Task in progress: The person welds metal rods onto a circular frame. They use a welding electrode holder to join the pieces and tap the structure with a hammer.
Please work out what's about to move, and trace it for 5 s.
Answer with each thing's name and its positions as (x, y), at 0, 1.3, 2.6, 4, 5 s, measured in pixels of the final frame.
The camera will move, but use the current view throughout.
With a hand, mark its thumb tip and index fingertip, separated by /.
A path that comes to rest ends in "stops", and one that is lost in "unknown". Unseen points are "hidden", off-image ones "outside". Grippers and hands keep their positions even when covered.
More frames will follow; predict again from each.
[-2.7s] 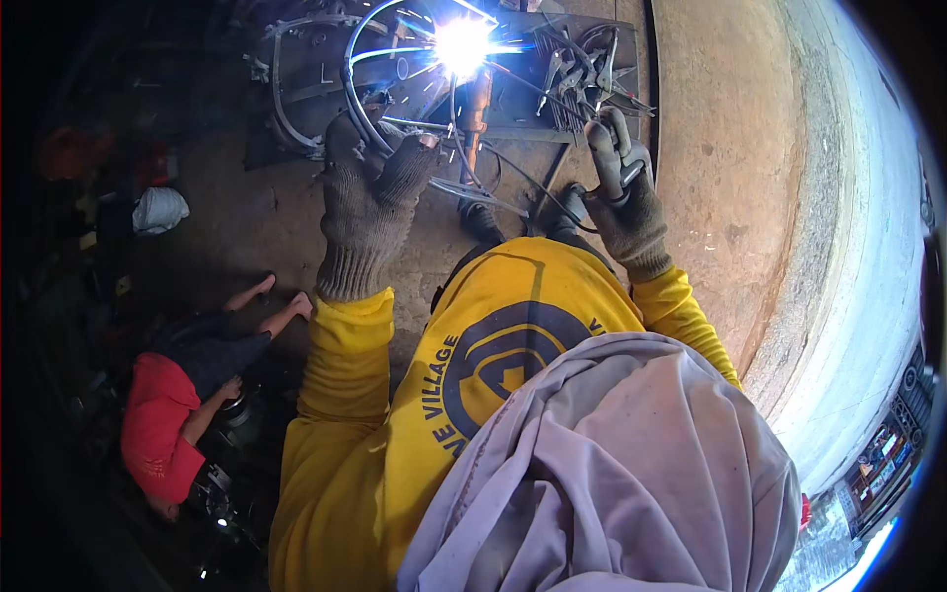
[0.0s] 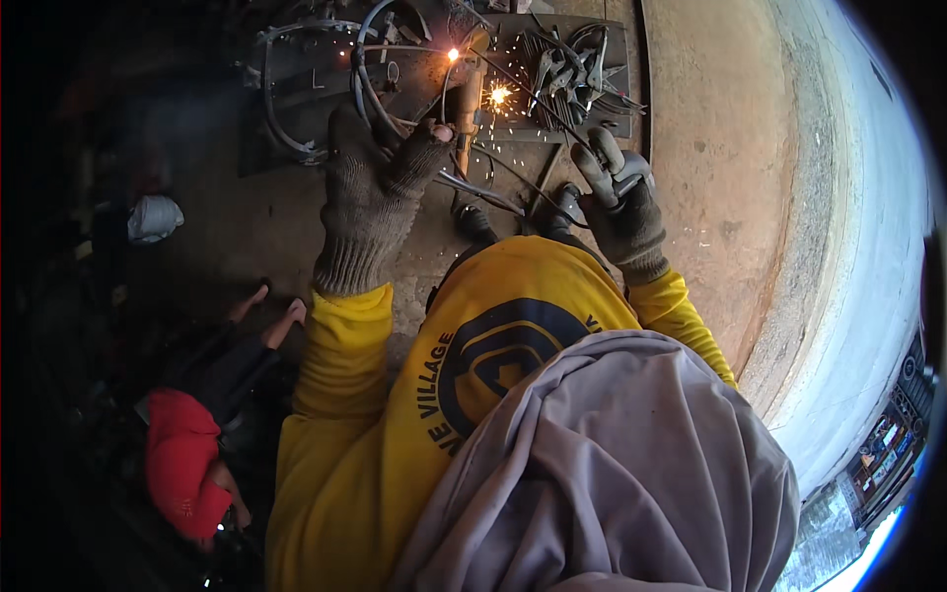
dome-shaped metal rod frame: (422, 89) (428, 102) (381, 103) (431, 90) (426, 90)
welding electrode holder: (607, 166) (592, 172) (607, 176) (588, 171) (582, 174)
left hand: (440, 123)/(400, 109) (346, 97)/(384, 75) (328, 144)/(329, 133) (507, 173)/(394, 105) (488, 162)/(395, 92)
right hand: (589, 206)/(582, 155) (581, 200)/(587, 174) (593, 212)/(584, 166) (582, 195)/(590, 176) (578, 202)/(590, 176)

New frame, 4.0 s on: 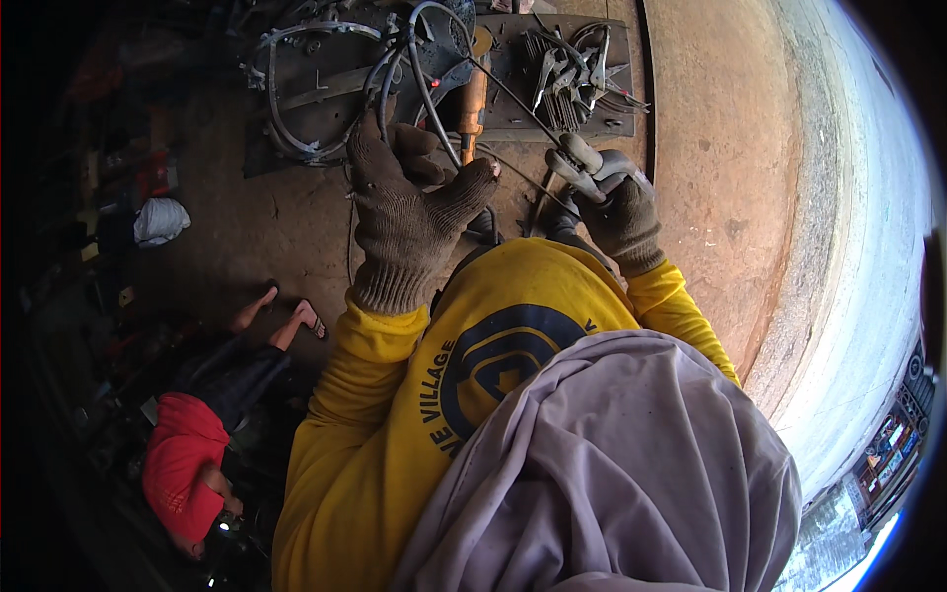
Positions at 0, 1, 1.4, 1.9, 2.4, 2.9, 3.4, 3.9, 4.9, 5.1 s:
dome-shaped metal rod frame: (426, 86) (421, 87) (425, 87) (413, 90) (410, 89) (410, 92) (407, 94) (408, 92) (414, 82) (419, 77)
left hand: (502, 167)/(391, 102) (484, 157)/(391, 89) (467, 157)/(397, 103) (460, 130)/(375, 86) (463, 134)/(386, 88) (470, 155)/(375, 103) (456, 137)/(385, 90) (460, 134)/(377, 97) (412, 129)/(386, 72) (438, 105)/(390, 57)

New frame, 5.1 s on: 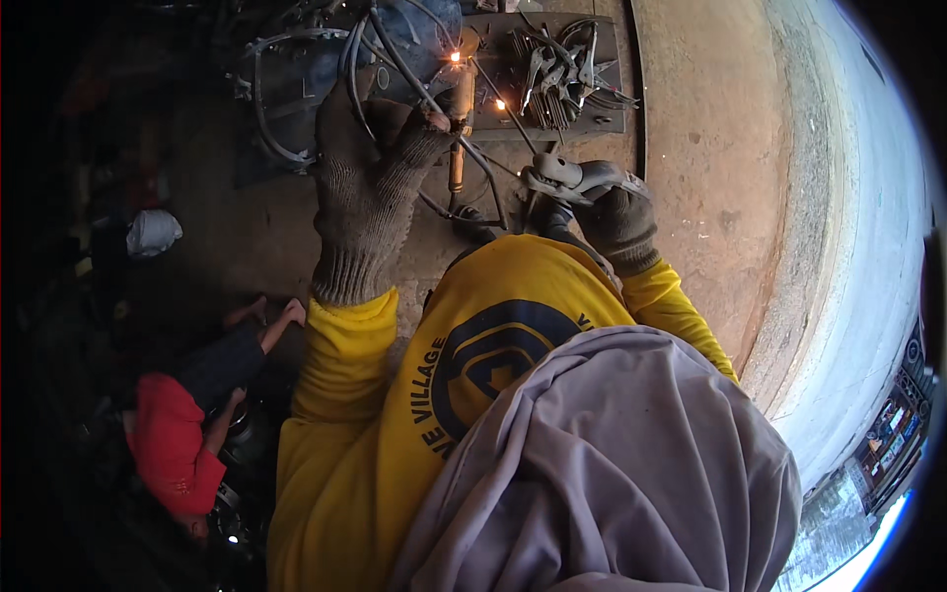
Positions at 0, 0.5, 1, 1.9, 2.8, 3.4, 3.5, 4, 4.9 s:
dome-shaped metal rod frame: (413, 89) (417, 89) (413, 90) (393, 93) (360, 96) (357, 100) (352, 108) stops
welding electrode holder: (573, 178) (563, 173) (560, 171) (567, 170) (555, 166) (550, 165) (551, 169) (551, 171) (589, 167)
left hand: (433, 117)/(383, 70) (417, 104)/(371, 68) (410, 111)/(366, 73) (352, 98)/(330, 68) (252, 74)/(280, 77) (239, 85)/(293, 81) (240, 91)/(295, 89) (242, 90)/(294, 93) (252, 106)/(288, 116)
right hand: (573, 194)/(578, 177) (571, 188)/(570, 172) (569, 186)/(569, 165) (572, 189)/(576, 169) (558, 190)/(564, 172) (554, 189)/(560, 167) (554, 192)/(559, 166) (551, 193)/(554, 167) (583, 193)/(593, 174)

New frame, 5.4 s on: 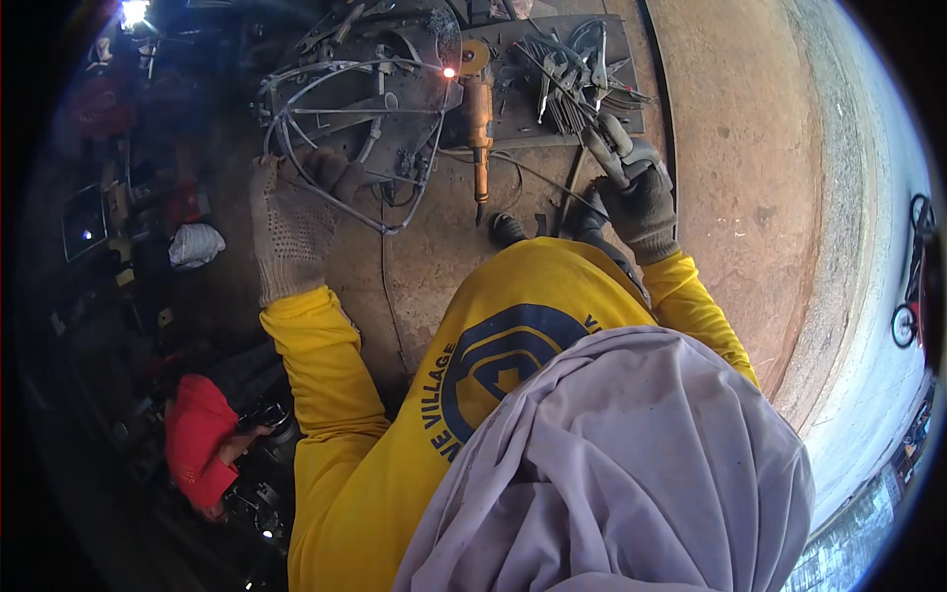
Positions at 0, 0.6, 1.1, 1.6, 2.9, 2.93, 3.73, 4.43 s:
dome-shaped metal rod frame: (364, 133) (359, 130) (365, 135) (334, 146) (337, 171) (334, 175) (269, 155) (316, 62)
welding electrode holder: (617, 149) (621, 150) (651, 115) (683, 12) hidden hidden hidden hidden
left hand: (262, 159)/(305, 149) (260, 154)/(296, 137) (298, 168)/(309, 151) (302, 197)/(282, 164) (265, 264)/(260, 199) (262, 267)/(258, 199) (279, 254)/(235, 177) (411, 144)/(344, 101)
right hand: (605, 185)/(611, 160) (608, 183)/(618, 164) (620, 156)/(632, 134) (644, 53)/(673, 55) unknown

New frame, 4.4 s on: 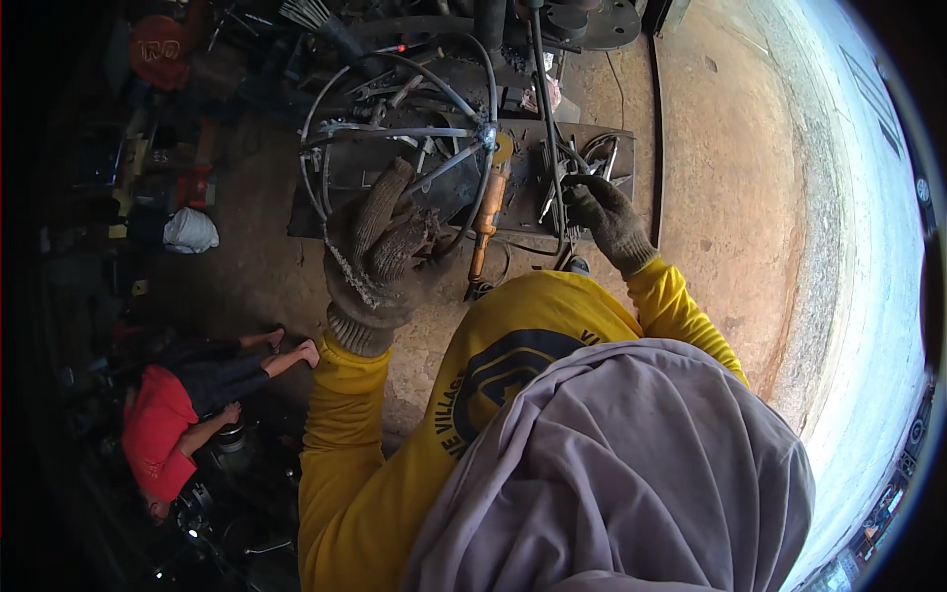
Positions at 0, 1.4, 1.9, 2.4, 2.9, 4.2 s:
dome-shaped metal rod frame: (402, 148) (397, 162) (396, 182) (392, 176) (346, 199) (398, 181)
left hand: (450, 236)/(423, 197) (277, 222)/(319, 176) (286, 227)/(329, 184) (344, 239)/(330, 178) (306, 277)/(283, 228) (391, 241)/(346, 198)
right hand: (581, 188)/(570, 188) (565, 221)/(563, 229) (566, 225)/(566, 235) (570, 241)/(572, 249) (540, 159)/(540, 154) (565, 218)/(559, 217)

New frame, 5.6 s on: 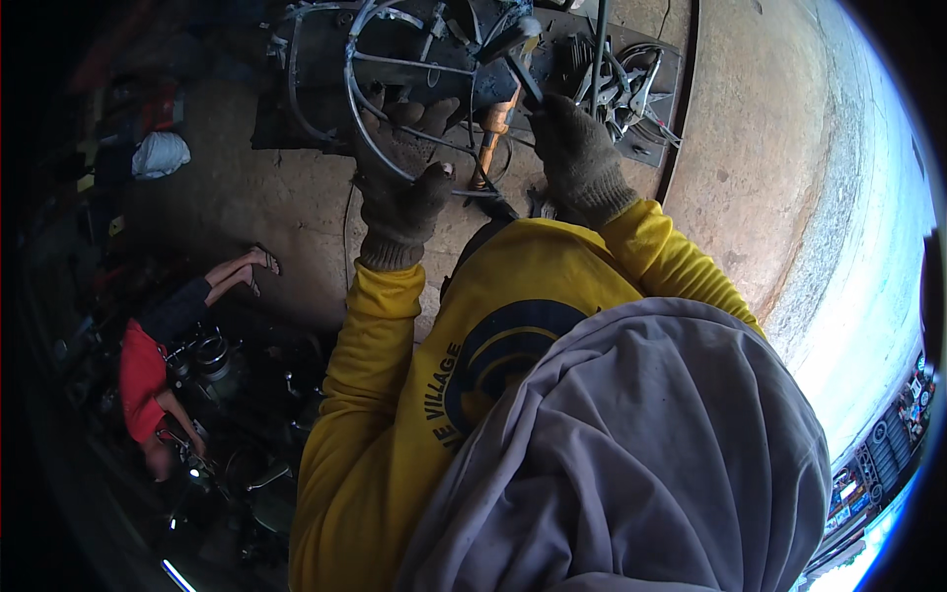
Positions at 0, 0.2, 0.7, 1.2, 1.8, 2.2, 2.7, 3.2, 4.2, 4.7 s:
dome-shaped metal rod frame: (422, 81) (434, 80) (437, 78) (475, 65) (468, 62) (443, 64) (445, 68) (450, 69) (419, 76) (417, 92)
hammer: (515, 56) (506, 68) (526, 69) (503, 136) (498, 119) (544, 45) (528, 61) (519, 71) (517, 95) (614, 79)
left hand: (453, 167)/(385, 93) (457, 170)/(387, 90) (442, 143)/(393, 71) (447, 140)/(416, 64) (449, 132)/(412, 61) (443, 131)/(400, 54) (448, 146)/(399, 70) (454, 155)/(406, 84) (386, 128)/(372, 83) (400, 157)/(369, 106)
right hand: (533, 124)/(534, 116) (538, 118)/(540, 111) (557, 130)/(557, 105) (567, 154)/(549, 123) (562, 137)/(544, 111) (561, 122)/(556, 100) (547, 130)/(542, 125) (534, 140)/(531, 128) (535, 148)/(535, 127) (612, 140)/(612, 124)

